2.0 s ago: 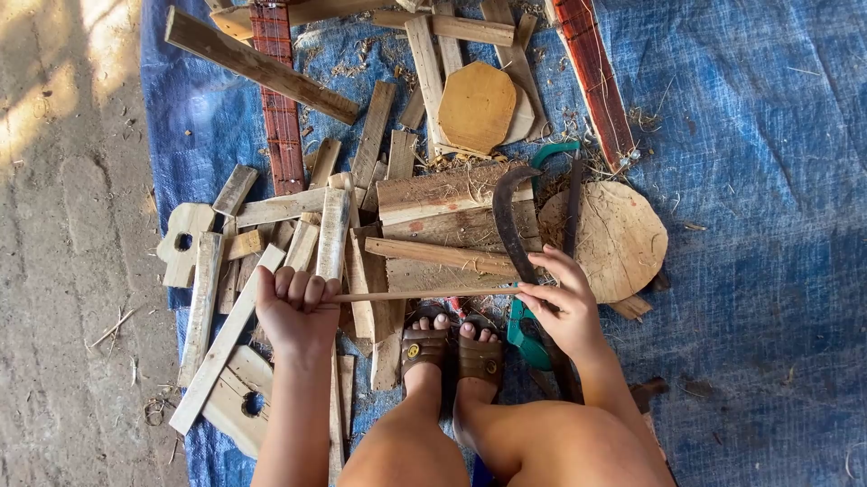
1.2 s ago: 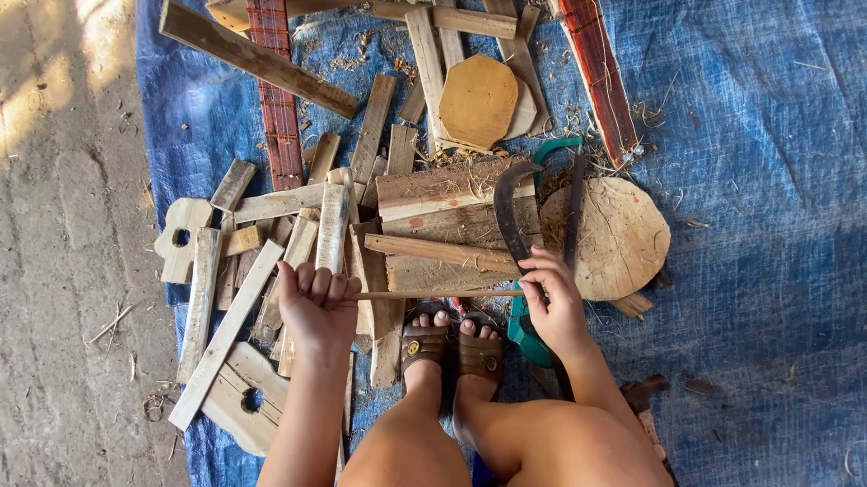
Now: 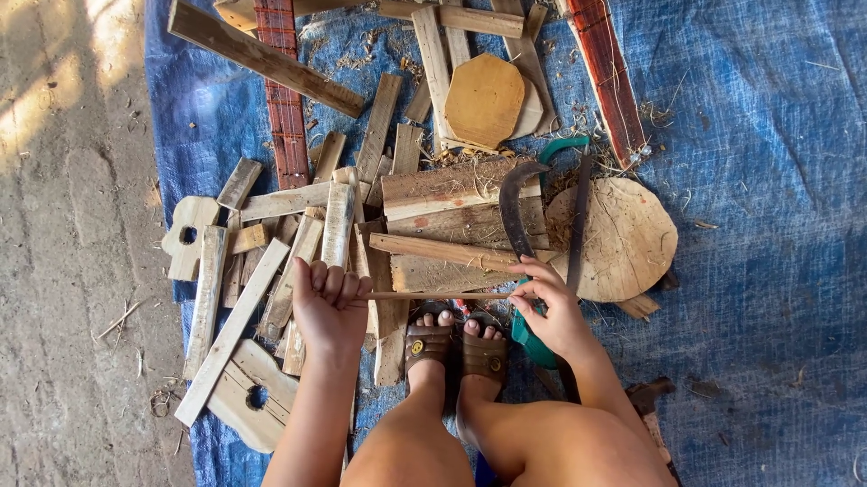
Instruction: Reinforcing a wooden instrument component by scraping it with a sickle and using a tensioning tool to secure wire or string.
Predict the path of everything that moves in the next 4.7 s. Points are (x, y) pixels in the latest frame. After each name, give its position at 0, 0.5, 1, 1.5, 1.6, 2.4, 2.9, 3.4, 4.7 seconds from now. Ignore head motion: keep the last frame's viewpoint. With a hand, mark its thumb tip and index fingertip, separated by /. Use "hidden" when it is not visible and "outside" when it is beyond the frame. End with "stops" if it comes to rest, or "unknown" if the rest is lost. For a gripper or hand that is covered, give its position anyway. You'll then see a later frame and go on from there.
thin wooden stick: (410, 295) (404, 293) (386, 282) (392, 280) (396, 282) (410, 291) (417, 283) stops
left hand: (289, 259)/(312, 291) (274, 272)/(306, 303) (265, 288)/(312, 306) (287, 277)/(329, 302) (290, 276)/(333, 304) (301, 274)/(334, 309) (294, 275)/(328, 305) (293, 275)/(327, 308) (286, 273)/(318, 307)
right hand: (509, 295)/(511, 297) (501, 305)/(506, 308) (500, 304)/(504, 308) (501, 299)/(499, 276) (490, 292)/(486, 270) (495, 276)/(495, 276) (493, 278)/(487, 280) (493, 277)/(492, 281) (506, 277)/(501, 281)

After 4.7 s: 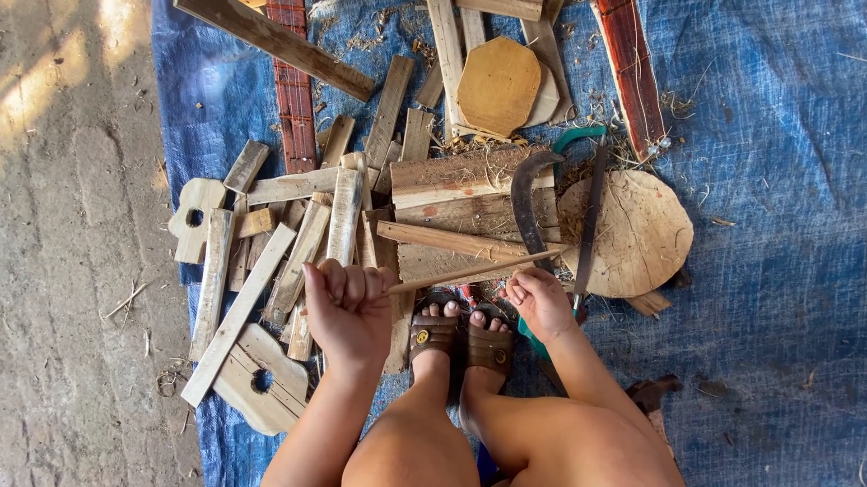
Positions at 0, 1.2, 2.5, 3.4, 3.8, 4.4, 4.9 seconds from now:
thin wooden stick: (431, 280) (421, 287) (414, 281) (421, 284) (430, 276) (418, 272) (413, 273)
left hand: (298, 265)/(330, 301) (284, 269)/(317, 306) (296, 263)/(327, 298) (376, 266)/(386, 293) (371, 267)/(385, 292) (359, 275)/(376, 296) (333, 286)/(363, 295)
right hand: (521, 274)/(516, 277) (533, 262)/(530, 250) (544, 261)/(546, 243) (450, 279)/(452, 279) (486, 263)/(483, 266) (552, 280)/(569, 281) (546, 307)/(563, 310)

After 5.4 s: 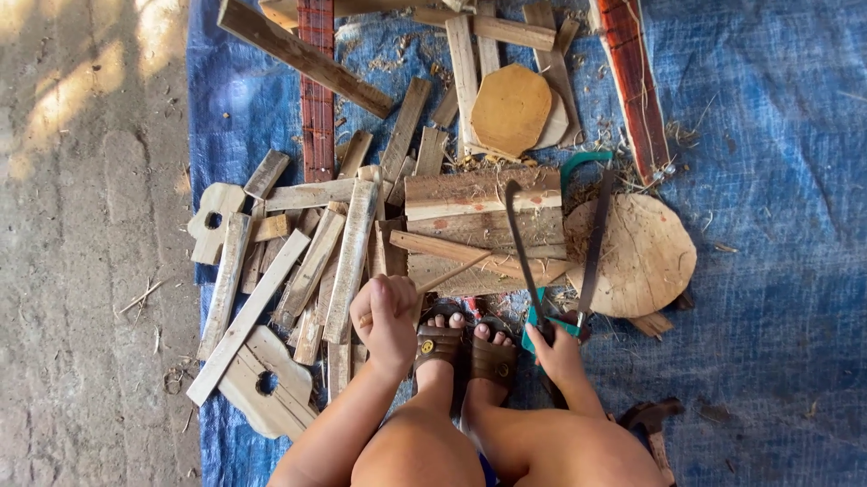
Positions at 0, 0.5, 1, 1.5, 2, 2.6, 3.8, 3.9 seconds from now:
dark curved sickle: (531, 287) (450, 289) (454, 278) (491, 280) (485, 283) (451, 289) (460, 277) (444, 280)
right hand: (528, 327)/(536, 343) (504, 346)/(500, 357) (501, 334)/(505, 364) (509, 323)/(512, 355) (507, 327)/(507, 355) (498, 333)/(493, 345) (497, 325)/(498, 352) (487, 329)/(495, 360)

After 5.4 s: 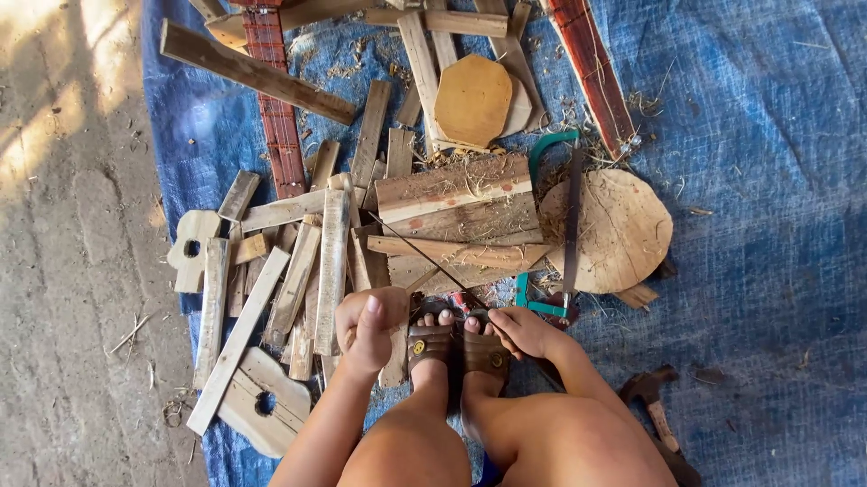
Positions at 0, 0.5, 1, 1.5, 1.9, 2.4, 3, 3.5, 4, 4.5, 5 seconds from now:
dark curved sickle: (450, 277) (459, 276) (443, 279) (428, 288) (437, 284) (438, 279) (451, 280) (424, 289) (432, 281) (467, 274) (454, 278)
left hand: (374, 299)/(381, 335) (394, 305)/(394, 343) (394, 306)/(392, 343) (399, 308)/(376, 340) (418, 318)/(385, 348) (428, 321)/(396, 346) (395, 283)/(379, 306) (396, 313)/(380, 336) (399, 316)/(382, 337) (400, 322)/(385, 337) (407, 328)/(386, 346)
right hand: (492, 307)/(503, 341) (497, 308)/(509, 342) (492, 313)/(502, 345) (490, 320)/(501, 353) (494, 315)/(508, 350) (494, 315)/(508, 350) (501, 317)/(513, 349) (490, 332)/(506, 359) (488, 324)/(507, 351) (500, 307)/(516, 339) (497, 316)/(510, 347)

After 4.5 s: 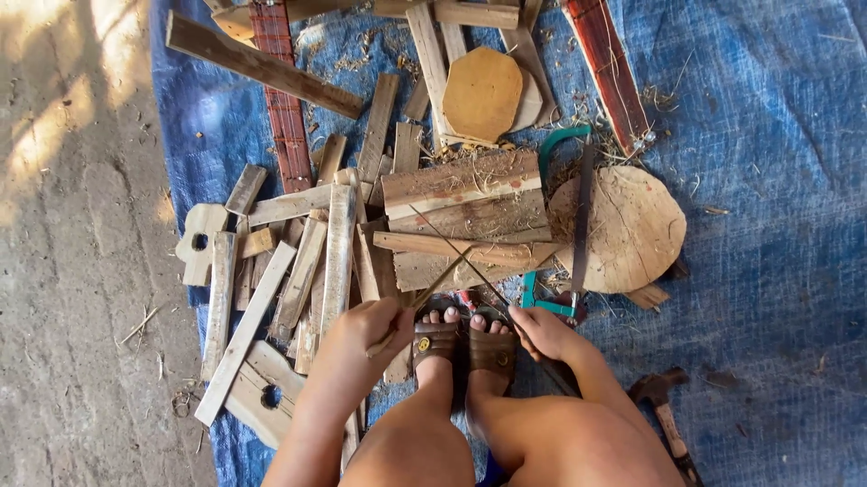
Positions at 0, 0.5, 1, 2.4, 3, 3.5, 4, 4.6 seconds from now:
dark curved sickle: (478, 273) (465, 277) (443, 283) (450, 291) (450, 295) (478, 285) (478, 287) (473, 282)
left hand: (408, 322)/(393, 337) (415, 329)/(394, 346) (402, 320)/(386, 337) (416, 328)/(392, 345) (417, 333)/(396, 352) (410, 326)/(391, 347) (400, 286)/(380, 344) (397, 273)/(387, 318)
right hand: (511, 308)/(526, 341) (508, 317)/(520, 349) (499, 326)/(514, 354) (493, 331)/(512, 360) (501, 334)/(519, 361) (508, 314)/(522, 346) (502, 311)/(507, 346) (498, 312)/(500, 344)

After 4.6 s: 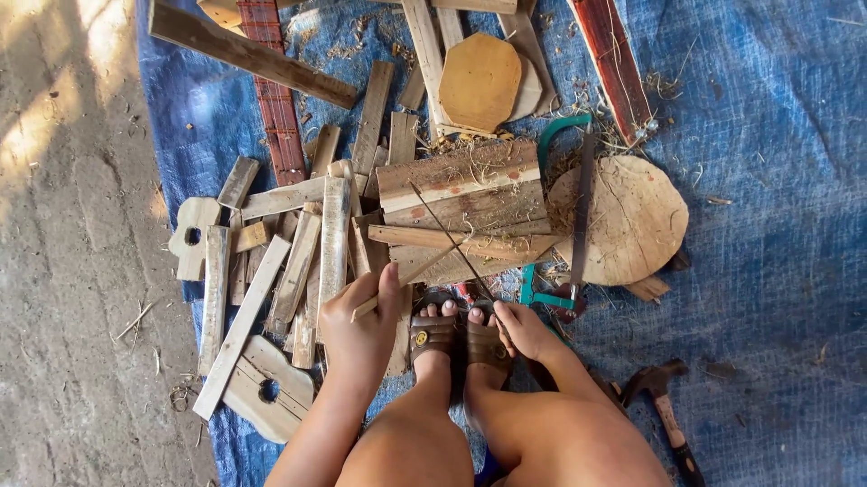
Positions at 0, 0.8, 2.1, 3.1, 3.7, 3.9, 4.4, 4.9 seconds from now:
thin wooden stick: (415, 275) (384, 273) (318, 286) (395, 291) (397, 294) (397, 297) (390, 292) (394, 298)
dark curved sickle: (473, 271) (471, 273) (464, 281) (465, 293) stops
left hand: (394, 266)/(384, 311) (348, 261)/(369, 295) (210, 282)/(282, 290) (299, 270)/(350, 288) (297, 271)/(348, 291) (292, 273)/(344, 292) (281, 274)/(336, 291) (243, 291)/(308, 301)
right hand: (498, 301)/(500, 333) (500, 308)/(500, 332) (485, 314)/(500, 319) (506, 284)/(508, 279) (538, 271)/(531, 272) (565, 264)/(556, 260) (540, 267)/(553, 251) (481, 331)/(497, 320)

